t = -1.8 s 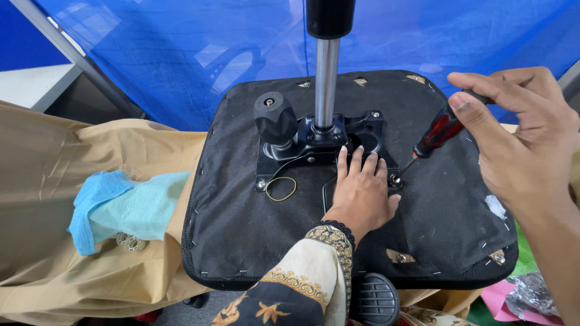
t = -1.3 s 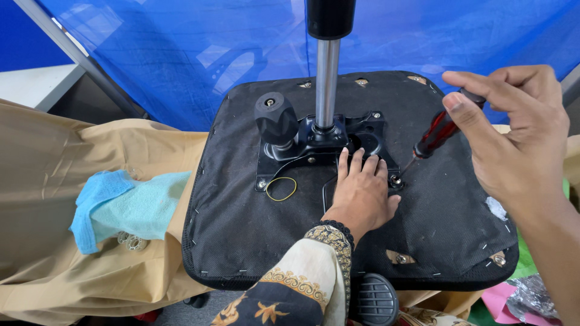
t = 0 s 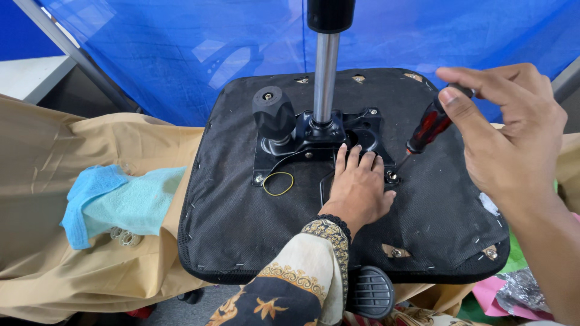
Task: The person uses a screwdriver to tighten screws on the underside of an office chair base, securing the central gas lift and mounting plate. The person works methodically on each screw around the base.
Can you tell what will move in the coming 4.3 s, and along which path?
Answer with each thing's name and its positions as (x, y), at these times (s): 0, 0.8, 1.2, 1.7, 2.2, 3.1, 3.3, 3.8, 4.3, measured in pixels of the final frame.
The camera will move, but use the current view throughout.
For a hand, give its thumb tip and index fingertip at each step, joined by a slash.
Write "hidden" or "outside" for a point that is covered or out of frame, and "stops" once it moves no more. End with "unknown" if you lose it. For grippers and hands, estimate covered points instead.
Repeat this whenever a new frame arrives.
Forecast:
red and black screwdriver: (430, 127) (434, 124) (428, 128) (433, 126) (440, 131) (447, 133) (447, 141) (451, 133) (459, 105)
silver screw: (393, 177) (398, 178) (398, 177) (407, 178) (411, 178) (409, 178) (403, 176) (407, 179) hidden
left hand: (393, 194)/(376, 155) (393, 195)/(378, 157) (393, 196)/(378, 157) (390, 190)/(376, 155) (383, 187)/(362, 148) (385, 188)/(367, 153) (384, 187)/(374, 158) (388, 186)/(373, 150) (413, 162)/(387, 129)
right hand: (450, 95)/(454, 71) (461, 94)/(451, 67) (433, 96)/(436, 70) (448, 104)/(440, 78) (459, 128)/(445, 108) (452, 144)/(438, 114) (445, 123)/(474, 110) (463, 144)/(443, 122) (491, 110)/(497, 98)

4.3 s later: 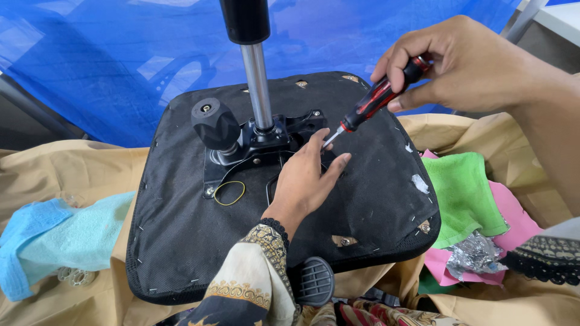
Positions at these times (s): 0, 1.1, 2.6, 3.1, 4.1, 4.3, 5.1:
red and black screwdriver: (373, 101) (313, 107) (310, 106) (285, 104) (157, 132) (148, 133) (150, 126)
silver screw: hidden hidden (261, 205) (241, 196) (199, 179) (188, 180) (182, 163)
left hand: (348, 156)/(324, 129) (306, 139)/(313, 147) (303, 135)/(313, 145) (280, 140)/(295, 147) (189, 175)/(166, 186) (177, 175)/(157, 181) (170, 166)/(153, 167)
right hand: (399, 103)/(401, 93) (335, 168)/(338, 162) (284, 227)/(271, 198) (286, 194)/(284, 188) (202, 180)/(201, 173) (192, 180)/(192, 175) (181, 171)/(186, 160)

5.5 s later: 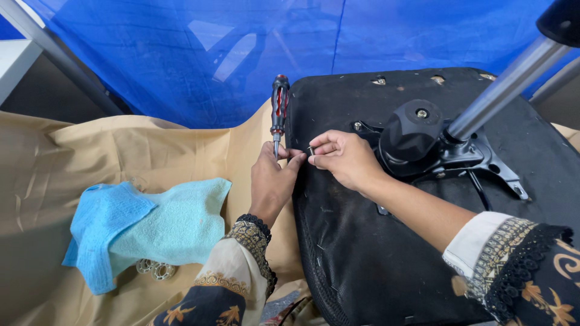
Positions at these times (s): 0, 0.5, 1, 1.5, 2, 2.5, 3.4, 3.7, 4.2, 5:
red and black screwdriver: (279, 111) (253, 118) (192, 145) (166, 170) (179, 175) (176, 177) (184, 174) (185, 174) (196, 171) (265, 116)
silver screw: (311, 150) (280, 152) (212, 179) (189, 202) (190, 202) (190, 202) hidden hidden hidden hidden
left hand: (300, 154)/(283, 157) (279, 154)/(261, 165) (216, 181)/(202, 185) (172, 199)/(173, 200) (183, 208)/(181, 202) (182, 206)/(181, 201) (188, 204)/(190, 197) (189, 203)/(192, 196) (195, 203)/(197, 197) (261, 175)/(262, 172)
right hand: (313, 160)/(313, 147) (288, 159)/(283, 146) (222, 179)/(225, 174) (197, 197)/(198, 196) (195, 196)/(191, 196) (203, 199)/(199, 199) (216, 205)/(217, 200) (214, 202)/(217, 197) (209, 175)/(202, 188) (254, 122)/(262, 116)

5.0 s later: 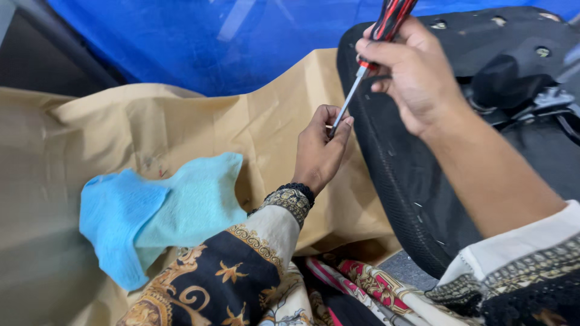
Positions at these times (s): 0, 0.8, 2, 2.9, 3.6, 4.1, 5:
red and black screwdriver: (381, 34) (497, 53) (480, 55) (494, 60) stops
left hand: (349, 120)/(343, 119) (415, 140)/(410, 120) stops
right hand: (366, 46)/(372, 37) (467, 60)/(483, 43) (461, 75)/(478, 44) (552, 22)/(550, 27) outside/(541, 34) (554, 5)/(539, 40) (557, 13)/(541, 23)

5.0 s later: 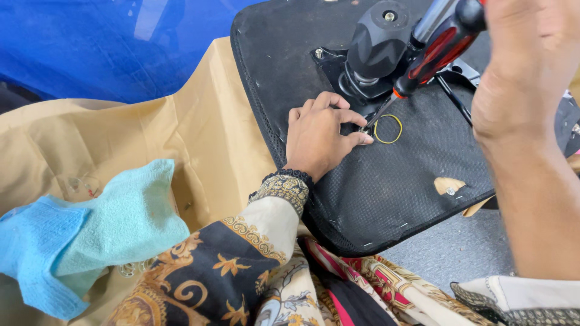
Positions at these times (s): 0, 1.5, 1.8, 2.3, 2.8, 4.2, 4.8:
red and black screwdriver: (430, 60) (427, 57) (424, 57) (424, 54) (436, 46) (420, 57) (416, 68)
silver screw: (362, 129) (365, 131) (367, 131) (366, 127) (367, 129) (379, 129) (374, 131)
right hand: (495, 4)/(479, 17) outside/(477, 12) outside/(463, 7) outside outside (413, 19)/outside (409, 68)/(420, 29)

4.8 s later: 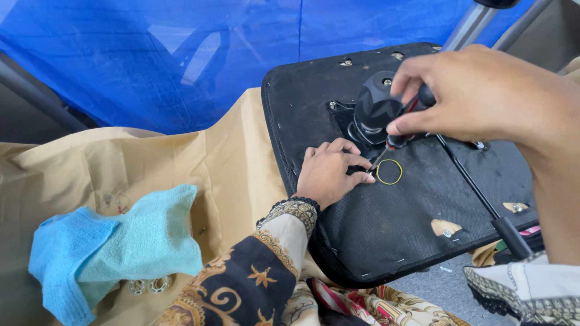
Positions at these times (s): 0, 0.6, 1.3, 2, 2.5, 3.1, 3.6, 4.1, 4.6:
red and black screwdriver: (405, 124) (423, 115) (424, 114) (418, 118) (417, 121) (426, 117) (416, 125) (408, 116) (396, 107)
right hand: (399, 124)/(412, 94) (432, 125)/(410, 92) (420, 121)/(412, 95) (410, 111)/(413, 90) (407, 110)/(423, 96) (424, 128)/(427, 96) (398, 109)/(437, 104) (396, 111)/(407, 75) (385, 102)/(396, 66)

